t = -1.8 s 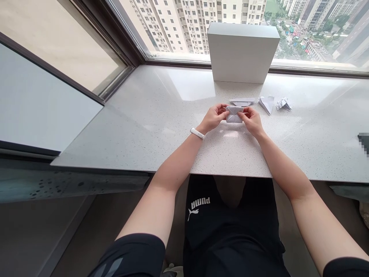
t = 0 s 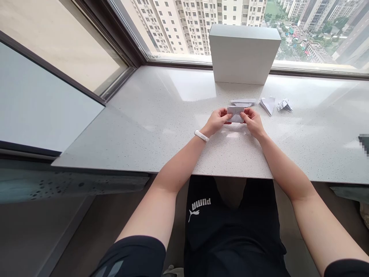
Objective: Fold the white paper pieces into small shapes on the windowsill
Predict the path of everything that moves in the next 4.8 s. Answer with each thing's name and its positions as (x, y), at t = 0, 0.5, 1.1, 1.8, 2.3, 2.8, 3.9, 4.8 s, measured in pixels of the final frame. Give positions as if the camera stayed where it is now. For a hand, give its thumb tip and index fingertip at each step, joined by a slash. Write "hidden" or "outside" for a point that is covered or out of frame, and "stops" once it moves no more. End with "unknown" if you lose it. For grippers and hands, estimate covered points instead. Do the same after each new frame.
square folded white paper with X creases: (235, 115) (236, 114) (214, 103) (220, 101) (224, 103) (224, 104) (223, 102) (308, 93)
left hand: (236, 113)/(231, 114) (235, 114)/(232, 114) (213, 103)/(208, 102) (216, 100)/(211, 94) (227, 101)/(216, 93) (227, 104)/(218, 96) (222, 100)/(221, 99) (241, 109)/(232, 111)
right hand: (239, 110)/(238, 112) (238, 110)/(236, 114) (235, 114)/(238, 114) (236, 115)/(236, 116) (235, 115)/(236, 116) (236, 115)/(236, 116) (234, 110)/(235, 111) (310, 98)/(309, 97)

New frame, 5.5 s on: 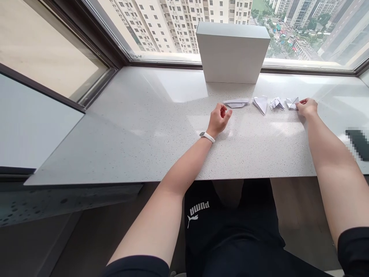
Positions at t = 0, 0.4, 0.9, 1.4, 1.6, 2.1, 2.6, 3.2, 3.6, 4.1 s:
left hand: (234, 108)/(226, 112) (232, 108)/(225, 113) (229, 109)/(224, 114) (232, 123)/(232, 125) (233, 132)/(234, 132) stops

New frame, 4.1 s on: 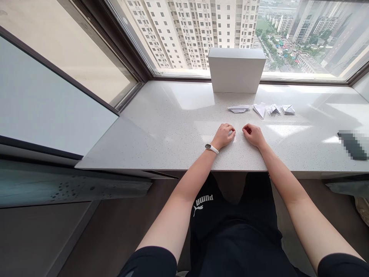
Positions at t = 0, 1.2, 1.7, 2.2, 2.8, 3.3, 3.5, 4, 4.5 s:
square folded white paper with X creases: (288, 110) (287, 108) hidden hidden (241, 125) (241, 123) hidden hidden hidden
long white paper boat: (239, 109) (239, 109) (239, 109) (230, 125) hidden hidden hidden hidden hidden
triangular folded white paper: (260, 111) (260, 111) (251, 111) (234, 115) hidden hidden hidden hidden hidden
small jagged white origami figure: (274, 110) (274, 110) (258, 113) hidden hidden hidden hidden hidden hidden
left hand: (233, 132)/(235, 134) (231, 119)/(231, 114) (236, 113)/(234, 104) (230, 114)/(231, 114) (240, 144)/(248, 140) (230, 132)/(236, 128) (222, 126)/(225, 118) unknown
right hand: (243, 130)/(243, 132) (279, 103)/(287, 102) (253, 116)/(255, 107) (234, 126)/(232, 114) (243, 119)/(239, 118) (246, 122)/(246, 120) (245, 125)/(244, 124) (232, 134)/(234, 123) (234, 131)/(235, 118)

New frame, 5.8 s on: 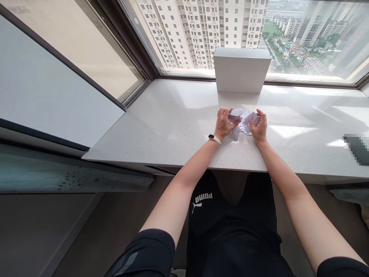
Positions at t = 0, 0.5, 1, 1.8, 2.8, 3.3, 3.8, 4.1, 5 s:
square folded white paper with X creases: hidden hidden hidden hidden (232, 112) hidden hidden hidden (198, 115)
left hand: (241, 120)/(233, 109) (228, 113)/(224, 108) (239, 131)/(234, 119) (240, 132)/(236, 114) (233, 120)/(228, 106) (235, 123)/(226, 112) (208, 122)/(200, 117) (200, 123)/(189, 117) (212, 116)/(204, 114)
right hand: (250, 119)/(255, 106) (244, 114)/(244, 108) (235, 125)/(238, 118) (235, 125)/(238, 116) (241, 119)/(242, 112) (239, 117)/(244, 110) (203, 123)/(205, 118) (213, 122)/(211, 114) (247, 123)/(245, 123)

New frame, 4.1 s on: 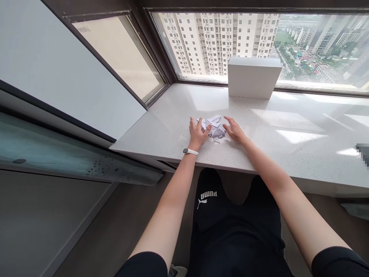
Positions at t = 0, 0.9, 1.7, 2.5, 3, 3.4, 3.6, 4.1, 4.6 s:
square folded white paper with X creases: hidden (210, 117) (210, 117) (210, 117) (210, 117) (210, 117) (210, 117) (212, 117) (245, 126)
left hand: (211, 124)/(201, 118) (222, 118)/(215, 116) (230, 134)/(232, 130) (228, 131)/(229, 132) (228, 131)/(229, 132) (226, 129)/(227, 129) (217, 118)/(209, 108) (207, 114)/(203, 110) (240, 125)/(236, 118)
right hand: (223, 124)/(222, 117) (255, 127)/(253, 126) (256, 130)/(259, 126) stops

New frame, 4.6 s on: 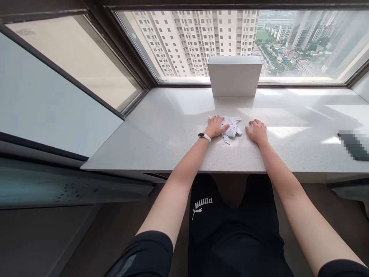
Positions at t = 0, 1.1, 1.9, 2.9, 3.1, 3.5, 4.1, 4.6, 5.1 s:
square folded white paper with X creases: (233, 126) (240, 135) (240, 135) (217, 112) (218, 112) (217, 112) (217, 113) (218, 114) (229, 126)
triangular folded white paper: hidden hidden hidden (221, 135) (222, 137) (240, 117) (240, 122) stops
left hand: (228, 125)/(224, 119) (225, 120)/(224, 121) (229, 124)/(228, 121) (216, 108)/(211, 119) (217, 108)/(211, 119) (217, 108)/(211, 119) (216, 109)/(211, 120) (217, 109)/(213, 120) (233, 124)/(229, 128)
right hand: (247, 126)/(248, 123) (242, 119)/(241, 122) (238, 126)/(243, 126) (227, 139)/(221, 141) (226, 137)/(224, 137) (244, 117)/(244, 117) (229, 145)/(227, 136) (230, 134)/(232, 137) (233, 132)/(233, 133)

